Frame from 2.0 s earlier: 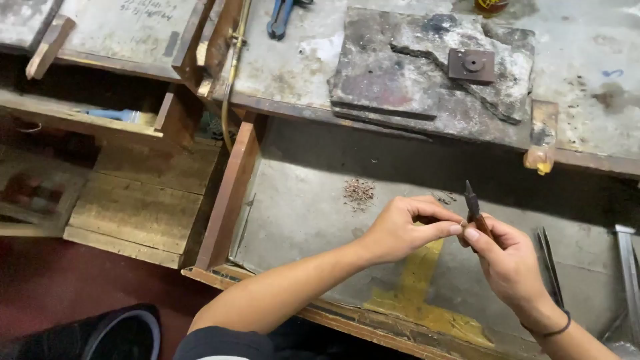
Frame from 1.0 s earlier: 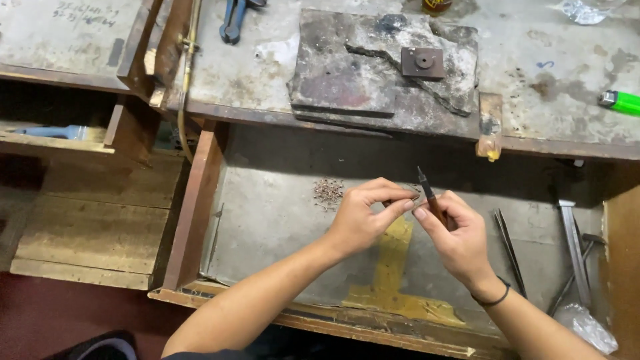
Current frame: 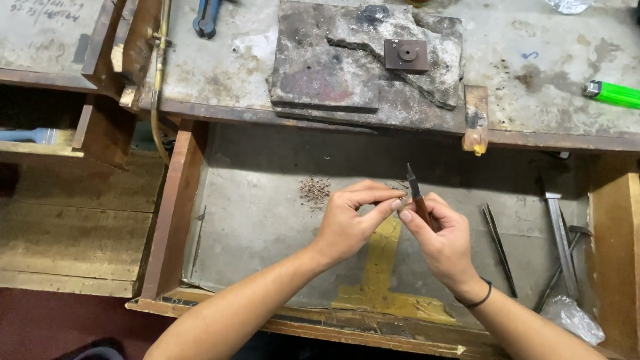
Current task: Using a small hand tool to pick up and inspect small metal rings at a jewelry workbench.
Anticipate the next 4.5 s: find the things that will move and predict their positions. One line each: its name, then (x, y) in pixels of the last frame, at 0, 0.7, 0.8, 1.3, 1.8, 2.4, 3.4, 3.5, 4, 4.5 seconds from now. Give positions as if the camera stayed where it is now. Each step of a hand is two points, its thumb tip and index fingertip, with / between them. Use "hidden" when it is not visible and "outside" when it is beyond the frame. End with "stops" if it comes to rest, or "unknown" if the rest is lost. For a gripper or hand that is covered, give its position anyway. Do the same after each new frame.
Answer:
small pliers with brown handles: (419, 202) (416, 204) (416, 204) (416, 204) (416, 201) (407, 217) (404, 208) stops
small metal ring piece with wire: (403, 201) (396, 191) stops
left hand: (399, 202)/(404, 193) (391, 194)/(395, 182) (393, 195)/(396, 183) (393, 196)/(397, 184) (387, 193)/(387, 180) (387, 191)/(393, 180) stops
right hand: (403, 211)/(404, 215) (417, 205)/(416, 231) (417, 207)/(416, 228) (415, 208)/(416, 229) (410, 206)/(417, 223) (419, 212)/(424, 243) (413, 207)/(406, 238) (414, 206)/(404, 235) (413, 205)/(396, 229) (412, 207)/(405, 229)

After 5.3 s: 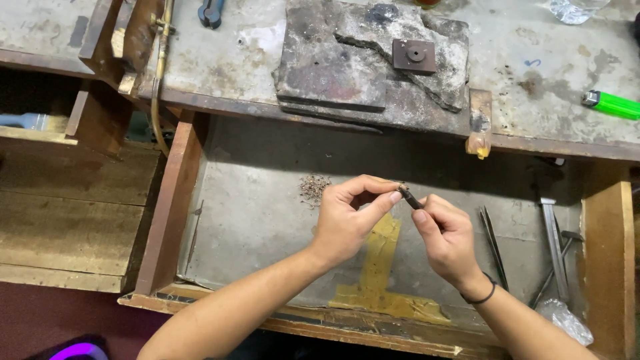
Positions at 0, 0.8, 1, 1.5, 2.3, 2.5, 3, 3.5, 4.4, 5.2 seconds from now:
small pliers with brown handles: (416, 205) (415, 218) (417, 215) (417, 211) (414, 216) (417, 220) (422, 234) (422, 236) (424, 242) (422, 244)
small metal ring piece with wire: (401, 189) (408, 197) (407, 196) (405, 193) (405, 193) (407, 197) (411, 213) (411, 216) (411, 224) (411, 229)
left hand: (399, 196)/(398, 187) (402, 199)/(408, 191) (402, 200)/(407, 191) (400, 198)/(403, 189) (400, 194)/(405, 186) (403, 197)/(410, 187) (410, 214)/(422, 203) (409, 218)/(418, 205) (411, 229)/(421, 216) (411, 232)/(421, 221)
right hand: (418, 208)/(424, 237) (428, 214)/(437, 240) (426, 214)/(441, 239) (424, 212)/(429, 241) (428, 211)/(430, 238) (431, 213)/(430, 244) (433, 227)/(447, 250) (432, 229)/(449, 249) (431, 233)/(448, 256) (431, 237)/(447, 259)

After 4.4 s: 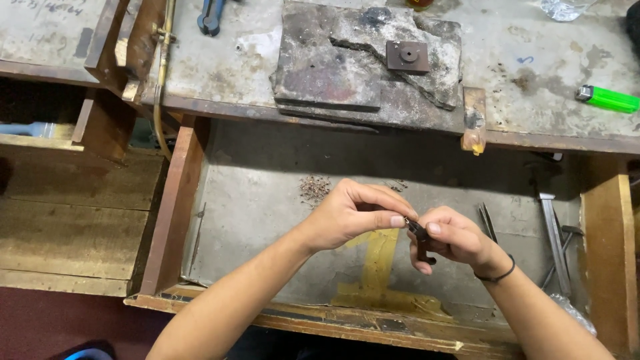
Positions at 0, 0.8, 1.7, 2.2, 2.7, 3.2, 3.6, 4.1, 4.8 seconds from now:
small pliers with brown handles: (421, 238) (420, 239) (386, 260) (392, 220) (401, 209) (401, 210) (403, 209) (402, 210) (428, 195)
small metal ring piece with wire: (407, 220) (408, 224) (392, 183) hidden hidden hidden hidden hidden hidden
small metal ring piece with wire: hidden hidden hidden hidden hidden hidden hidden (315, 189) (396, 180)
left hand: (406, 223)/(415, 211) (406, 227)/(416, 216) (386, 182)/(395, 179) (323, 200)/(328, 196) (308, 207)/(307, 198) (307, 204)/(306, 197) (300, 201)/(301, 199) (307, 191)/(314, 189) (393, 185)/(393, 174)
right hand: (428, 228)/(446, 251) (428, 232)/(445, 253) (380, 266)/(409, 263) (387, 223)/(407, 234) (397, 213)/(416, 223) (396, 213)/(415, 224) (397, 211)/(415, 222) (397, 211)/(416, 221) (426, 198)/(431, 217)

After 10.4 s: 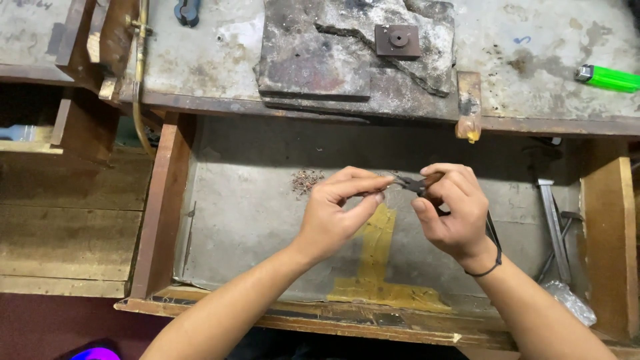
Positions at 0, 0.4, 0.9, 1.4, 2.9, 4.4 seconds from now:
small pliers with brown handles: (422, 187) (414, 182) (417, 182) (406, 192) (406, 197) (412, 192)
small metal ring piece with wire: (388, 186) (382, 199) (390, 199) (391, 200) (385, 188) (385, 185)
left hand: (383, 196)/(389, 176) (378, 204)/(390, 179) (387, 205)/(391, 194) (390, 201)/(391, 192) (382, 189)/(383, 176) (386, 198)/(385, 175)
right hand: (412, 193)/(424, 204) (398, 200)/(405, 197) (402, 194)/(402, 196) (389, 204)/(392, 206) (403, 201)/(407, 220) (407, 191)/(413, 215)

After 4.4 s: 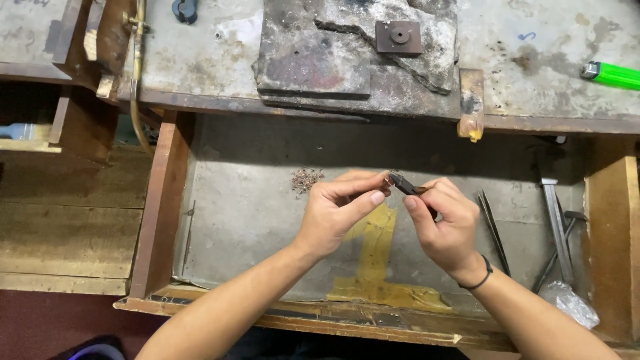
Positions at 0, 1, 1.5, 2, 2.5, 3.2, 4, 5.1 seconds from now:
small pliers with brown handles: (413, 192) (399, 215) (402, 219) (399, 211) (398, 203) (406, 202) (401, 203) (400, 215)
right hand: (408, 190)/(414, 215) (414, 208)/(419, 242) (415, 209)/(425, 241) (415, 207)/(422, 240) (409, 204)/(413, 237) (404, 204)/(408, 227) (413, 202)/(426, 230) (414, 217)/(415, 240)

